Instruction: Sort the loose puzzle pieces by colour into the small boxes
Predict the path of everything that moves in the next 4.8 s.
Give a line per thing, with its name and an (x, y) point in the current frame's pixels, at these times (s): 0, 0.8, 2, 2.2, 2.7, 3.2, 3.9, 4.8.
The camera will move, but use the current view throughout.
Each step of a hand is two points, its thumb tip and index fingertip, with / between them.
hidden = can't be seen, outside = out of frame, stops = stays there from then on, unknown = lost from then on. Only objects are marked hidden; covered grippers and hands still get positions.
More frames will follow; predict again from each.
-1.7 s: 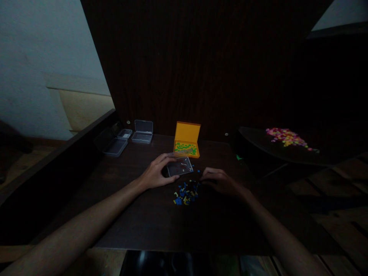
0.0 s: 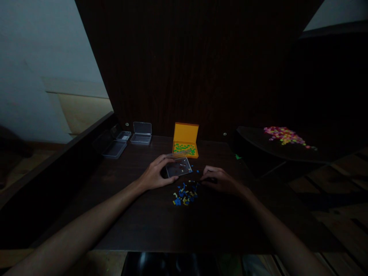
small clear plastic hinged box: (178, 166) (178, 166) (170, 167) (171, 168) (175, 167) (174, 168) (177, 166) (177, 166)
right hand: (203, 183)/(200, 182) (203, 178)/(203, 178) (174, 172)/(173, 171) (174, 172)/(172, 172) (180, 168)/(179, 169) (178, 169)/(177, 171) (193, 160)/(191, 162) (204, 168)/(203, 170)

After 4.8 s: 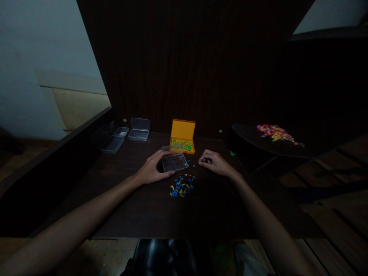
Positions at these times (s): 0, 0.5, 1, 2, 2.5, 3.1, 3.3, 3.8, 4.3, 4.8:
right hand: (200, 163)/(199, 164) (200, 164)/(198, 164) (197, 165)/(194, 164) (197, 166)/(197, 166) (199, 167)/(198, 165) (198, 163)/(197, 164) (196, 165)/(195, 166) (196, 165)/(194, 166) (192, 160)/(192, 161) (175, 167)/(173, 167)

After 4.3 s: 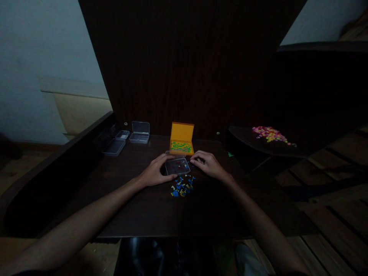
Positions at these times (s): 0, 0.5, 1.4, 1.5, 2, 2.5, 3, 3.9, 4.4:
right hand: (192, 161)/(191, 162) (176, 168)/(174, 168) (180, 169)/(176, 169) (179, 169)/(176, 169) (182, 169)/(179, 169) (183, 169)/(178, 169) (184, 172)/(176, 173) (185, 173)/(176, 172) (191, 173)/(188, 174)

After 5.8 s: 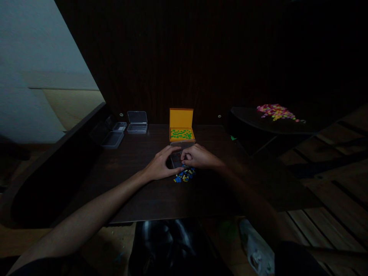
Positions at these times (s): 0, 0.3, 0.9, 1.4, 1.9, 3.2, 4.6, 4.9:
small clear plastic hinged box: (179, 156) (179, 157) (179, 155) (175, 150) stops
left hand: (182, 169)/(181, 150) (182, 170)/(182, 151) (179, 166)/(177, 147) (175, 161)/(172, 143) stops
right hand: (185, 163)/(183, 162) (185, 162)/(181, 161) (196, 152)/(191, 154) (193, 164)/(193, 164) (194, 163)/(191, 161) (192, 160)/(188, 161) (193, 160)/(189, 161) (193, 164)/(189, 165)

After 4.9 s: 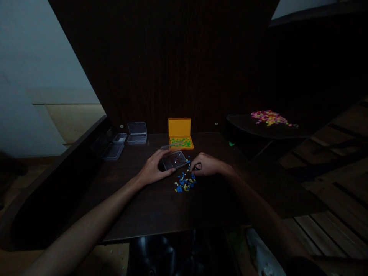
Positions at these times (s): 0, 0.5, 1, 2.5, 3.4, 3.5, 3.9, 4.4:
small clear plastic hinged box: (174, 159) (174, 160) (178, 166) (177, 165) (179, 166) stops
left hand: (174, 169)/(171, 152) (174, 170)/(172, 152) (180, 178)/(180, 158) stops
right hand: (193, 172)/(190, 174) (188, 169)/(187, 169) (184, 165)/(181, 164) (182, 164)/(180, 164) (183, 166)/(179, 165) (183, 166)/(179, 165) (185, 165)/(178, 165) (192, 158)/(185, 157)

